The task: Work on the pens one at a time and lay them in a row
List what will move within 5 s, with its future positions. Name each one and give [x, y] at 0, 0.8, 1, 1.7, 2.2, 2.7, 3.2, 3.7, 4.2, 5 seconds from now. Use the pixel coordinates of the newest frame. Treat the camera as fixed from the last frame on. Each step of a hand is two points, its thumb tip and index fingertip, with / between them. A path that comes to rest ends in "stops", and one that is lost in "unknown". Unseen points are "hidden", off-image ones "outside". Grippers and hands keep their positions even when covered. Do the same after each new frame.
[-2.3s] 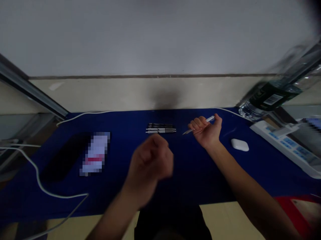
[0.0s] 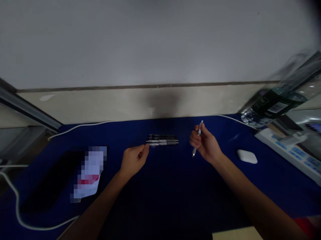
white pen: [198, 139] [193, 129] [193, 130] [189, 133] stops
white pen with gray grip: [162, 144] [162, 144] [162, 144] [162, 144] [162, 144] [161, 144] [161, 149] [162, 154] [164, 155] [164, 161]
left hand: [148, 145]/[139, 159] [149, 145]/[140, 159] [149, 145]/[140, 159] [150, 146]/[141, 159] [150, 146]/[141, 159] [152, 146]/[154, 141] [155, 149]/[156, 143] [159, 155]/[160, 152] [158, 155]/[164, 153] [162, 160]/[164, 166]
right hand: [200, 120]/[197, 131] [192, 130]/[197, 133] [195, 132]/[196, 135] [189, 136]/[186, 138] [187, 137]/[186, 136] [174, 151]/[169, 146] [173, 150]/[169, 148] [171, 153]/[170, 153] [168, 157]/[168, 165] [170, 163]/[165, 169]

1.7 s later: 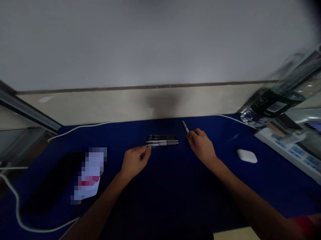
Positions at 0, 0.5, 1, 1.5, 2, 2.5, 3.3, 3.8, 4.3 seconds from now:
white pen with gray grip: [162, 144] [162, 144] [161, 144] [161, 149] [162, 155] [164, 156] [164, 161] [165, 157] [166, 160]
left hand: [150, 146]/[141, 160] [150, 146]/[141, 160] [152, 147]/[154, 141] [155, 149]/[156, 143] [159, 155]/[160, 152] [158, 155]/[164, 153] [162, 160]/[164, 166] [158, 156]/[164, 154] [156, 157]/[165, 156]
right hand: [189, 136]/[186, 138] [187, 137]/[186, 136] [174, 151]/[169, 146] [173, 150]/[169, 149] [171, 153]/[170, 153] [168, 157]/[168, 165] [170, 164]/[165, 169] [166, 156]/[169, 167] [169, 163]/[170, 171]

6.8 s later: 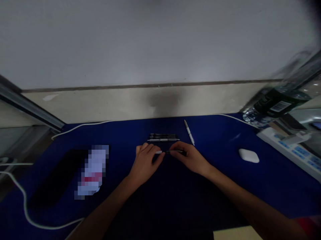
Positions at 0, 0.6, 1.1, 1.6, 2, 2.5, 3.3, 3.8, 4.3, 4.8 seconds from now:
white pen with gray grip: [159, 152] [149, 146] [149, 145] [151, 147] [155, 151] [155, 151] stops
gray pen grip section: [176, 152] [188, 135] [181, 138] stops
left hand: [163, 152]/[161, 155] [155, 144]/[154, 149] [155, 143]/[154, 148] [156, 145]/[154, 149] [159, 149]/[158, 151] [159, 149]/[158, 152] [156, 149]/[156, 152] stops
right hand: [170, 151]/[169, 152] [184, 134]/[187, 135] [178, 142]/[179, 140] [178, 140]/[177, 143] [171, 150]/[172, 157] [171, 150]/[171, 156] [175, 144]/[176, 153] [174, 145]/[175, 151] [174, 145]/[175, 149] [175, 144]/[176, 153]

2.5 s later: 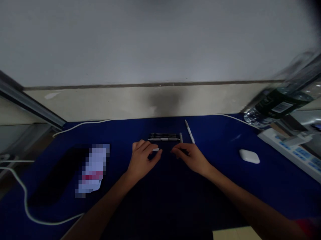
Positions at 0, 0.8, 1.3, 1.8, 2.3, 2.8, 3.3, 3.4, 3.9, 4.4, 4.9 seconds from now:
right hand: [171, 149]/[171, 156] [176, 143]/[177, 152] [175, 144]/[175, 151] [175, 145]/[175, 148] [175, 144]/[176, 152] [174, 146]/[176, 149] [176, 142]/[177, 152] [175, 143]/[177, 151] [175, 145]/[176, 147] [175, 143]/[176, 151] [176, 142]/[178, 151]

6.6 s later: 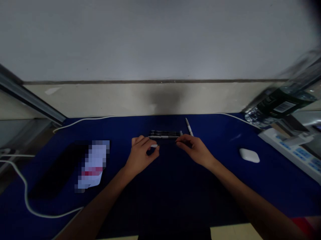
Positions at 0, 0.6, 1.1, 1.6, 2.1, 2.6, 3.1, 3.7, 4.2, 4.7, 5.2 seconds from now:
gray pen grip section: [181, 134] [181, 134] [181, 134] [181, 134] [181, 134] [181, 134] [181, 134] [183, 135] [184, 136] [178, 139] [172, 143]
left hand: [156, 145]/[156, 148] [157, 146]/[157, 149] [156, 146]/[156, 149] [156, 146]/[156, 149] [156, 146]/[156, 149] [156, 145]/[156, 148] [162, 149]/[161, 151] [160, 146]/[159, 148] [158, 144]/[158, 146] [156, 143]/[156, 146] [159, 144]/[158, 144]
right hand: [175, 142]/[175, 144] [176, 139]/[178, 150] [176, 139]/[178, 151] [176, 140]/[178, 150] [175, 143]/[175, 147] [173, 144]/[174, 148] [171, 147]/[170, 150] [179, 140]/[178, 141] [184, 137]/[179, 135] [180, 138]/[181, 137] [175, 144]/[174, 142]

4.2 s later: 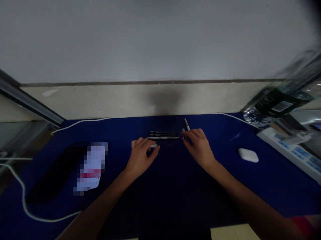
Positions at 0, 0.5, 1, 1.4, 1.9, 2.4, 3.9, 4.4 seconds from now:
white pen with gray grip: [153, 146] [152, 145] [154, 145] [160, 147] [161, 148] [161, 149] [162, 150] [163, 151]
gray pen grip section: [183, 137] [177, 140] [171, 144] hidden hidden hidden hidden hidden
left hand: [157, 145]/[157, 147] [155, 144]/[155, 147] [158, 144]/[157, 145] [160, 148]/[161, 146] [160, 148]/[161, 147] [161, 149]/[162, 148] stops
right hand: [183, 137]/[178, 136] [179, 138]/[179, 138] [174, 144]/[173, 143] [171, 147]/[170, 146] [170, 148]/[168, 149] [168, 151]/[171, 150] [168, 154]/[166, 152] [168, 153]/[171, 157]

